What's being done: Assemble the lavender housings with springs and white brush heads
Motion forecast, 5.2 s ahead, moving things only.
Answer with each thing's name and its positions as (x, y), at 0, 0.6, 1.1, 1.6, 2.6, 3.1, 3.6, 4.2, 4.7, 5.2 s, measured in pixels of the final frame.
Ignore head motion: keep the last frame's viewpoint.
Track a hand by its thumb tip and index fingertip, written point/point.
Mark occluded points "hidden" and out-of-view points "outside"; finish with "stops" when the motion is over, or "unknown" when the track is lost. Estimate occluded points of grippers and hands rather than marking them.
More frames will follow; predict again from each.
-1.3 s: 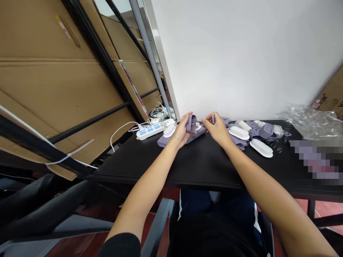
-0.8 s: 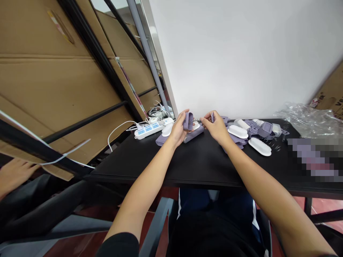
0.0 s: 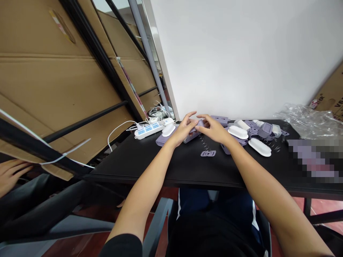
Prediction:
lavender end cap: (196, 125) (213, 111) (229, 105) (229, 104) (233, 95) (223, 102) (219, 106) (213, 111) stops
lavender housing with white oval head: (191, 135) (195, 131) (192, 123) (193, 123) (204, 129) (202, 125) (198, 122) stops
metal coil spring: (204, 143) (207, 129) (213, 110) (214, 111) (222, 109) (215, 111) hidden hidden hidden hidden
small lavender slotted plate: (208, 153) (204, 139) (201, 116) (202, 118) (207, 118) (211, 119) hidden hidden hidden hidden
left hand: (197, 119)/(197, 112) (198, 134)/(193, 122) (196, 132)/(190, 110) (195, 131)/(192, 111) (205, 141)/(204, 115) (204, 136)/(198, 111) (201, 132)/(196, 111) stops
right hand: (196, 127)/(196, 119) (212, 111)/(220, 111) (230, 101)/(232, 109) (229, 102)/(234, 109) (233, 97)/(239, 94) (222, 103)/(229, 101) unknown

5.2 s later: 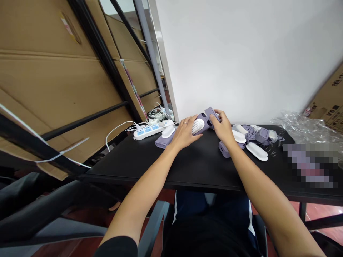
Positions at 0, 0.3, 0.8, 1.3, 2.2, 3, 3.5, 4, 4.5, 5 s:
lavender end cap: (212, 116) (211, 117) (211, 117) (211, 117) (208, 119) (205, 116) (197, 122) (190, 128) stops
lavender housing with white oval head: (198, 126) (198, 126) (199, 126) (199, 126) (198, 127) (196, 125) (189, 130) (185, 133) stops
right hand: (211, 115)/(212, 111) (212, 115)/(211, 112) (205, 122)/(210, 111) (205, 122)/(211, 109) (205, 123)/(207, 111) (207, 120)/(209, 112) (217, 114)/(214, 112) (231, 114)/(227, 114) (222, 125)/(220, 121) (217, 135)/(216, 131)

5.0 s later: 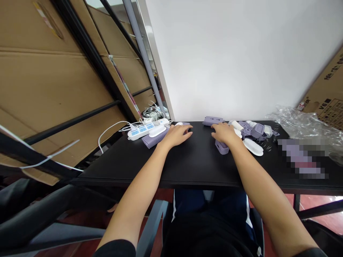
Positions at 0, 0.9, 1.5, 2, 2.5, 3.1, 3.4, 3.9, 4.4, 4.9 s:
lavender hollow housing: (223, 137) (219, 135) (205, 123) (195, 126) stops
small white roller: hidden hidden hidden hidden hidden (212, 116) (205, 121) (203, 123) stops
left hand: (192, 132)/(193, 129) (192, 132)/(194, 129) (195, 130)/(196, 125) (199, 134)/(194, 113) (197, 135)/(194, 116) (194, 134)/(195, 114) stops
right hand: (213, 133)/(213, 128) (214, 135)/(214, 128) (204, 121)/(207, 111) (212, 114)/(211, 109) (234, 126)/(238, 124) (213, 110)/(212, 110) (204, 116)/(205, 115) (203, 118)/(202, 117) (202, 120)/(200, 117) (201, 121)/(199, 117)

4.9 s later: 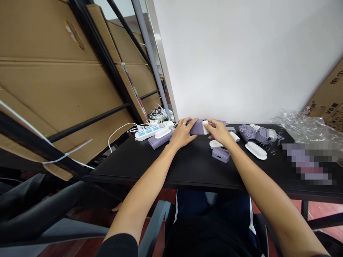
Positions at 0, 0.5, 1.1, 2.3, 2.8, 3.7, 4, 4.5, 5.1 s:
lavender hollow housing: (197, 128) (196, 126) (197, 129) (182, 121) (197, 128) (200, 128) (201, 130) (198, 129) (197, 134)
small white roller: (205, 127) (204, 122) (205, 126) (178, 109) (196, 115) (199, 114) (200, 115) (198, 115) hidden
white oval brush head: (216, 143) (216, 143) (216, 143) (214, 135) (211, 130) (208, 132) (208, 131) (204, 130) (204, 132)
left hand: (196, 135)/(198, 119) (199, 135)/(197, 116) (202, 139)/(201, 119) (176, 113)/(186, 113) (193, 118)/(200, 122) (198, 120)/(199, 114) (200, 122)/(202, 118) (194, 119)/(201, 121) (196, 122)/(204, 124)
right hand: (204, 124)/(203, 120) (202, 126)/(203, 114) (201, 137)/(201, 118) (213, 140)/(214, 135) (207, 120)/(210, 124) (208, 120)/(209, 124) (209, 121)/(209, 124) (203, 124)/(203, 123) (200, 130)/(197, 124)

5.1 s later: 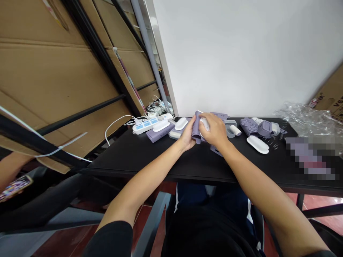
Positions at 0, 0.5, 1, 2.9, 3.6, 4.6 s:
lavender hollow housing: (197, 128) (198, 128) (194, 125) (192, 123) (198, 135) (198, 135)
white oval brush head: (204, 126) (203, 124) (197, 118) (192, 115) (198, 130) (198, 130)
left hand: (196, 115)/(205, 117) (196, 116)/(203, 119) (188, 113)/(197, 117) (185, 110)/(191, 114) (198, 125)/(196, 121) (193, 119)/(194, 117)
right hand: (200, 123)/(197, 117) (201, 121)/(198, 117) (217, 119)/(216, 119) (231, 123)/(230, 120) (238, 125)/(234, 119) (239, 124)/(236, 120)

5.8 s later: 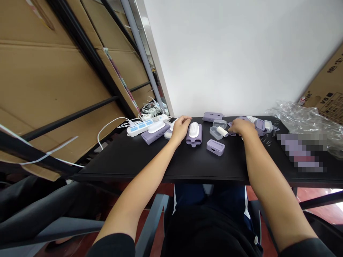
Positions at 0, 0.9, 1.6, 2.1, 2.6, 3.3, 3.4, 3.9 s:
small lavender slotted plate: hidden (193, 110) (194, 111) (193, 110) (191, 111) (200, 116) (201, 117) (205, 118)
metal coil spring: hidden hidden hidden (257, 110) (219, 111) (209, 121) stops
left hand: (189, 120)/(192, 119) (195, 114)/(193, 120) (195, 113)/(193, 120) (195, 113)/(193, 119) (196, 113)/(191, 109) (204, 118)/(206, 113) (204, 119)/(207, 113) (203, 121)/(211, 115)
right hand: (232, 130)/(232, 129) (242, 114)/(241, 113) (254, 124)/(259, 124) (260, 114)/(259, 110) (218, 117)/(218, 109) (206, 126)/(206, 123) stops

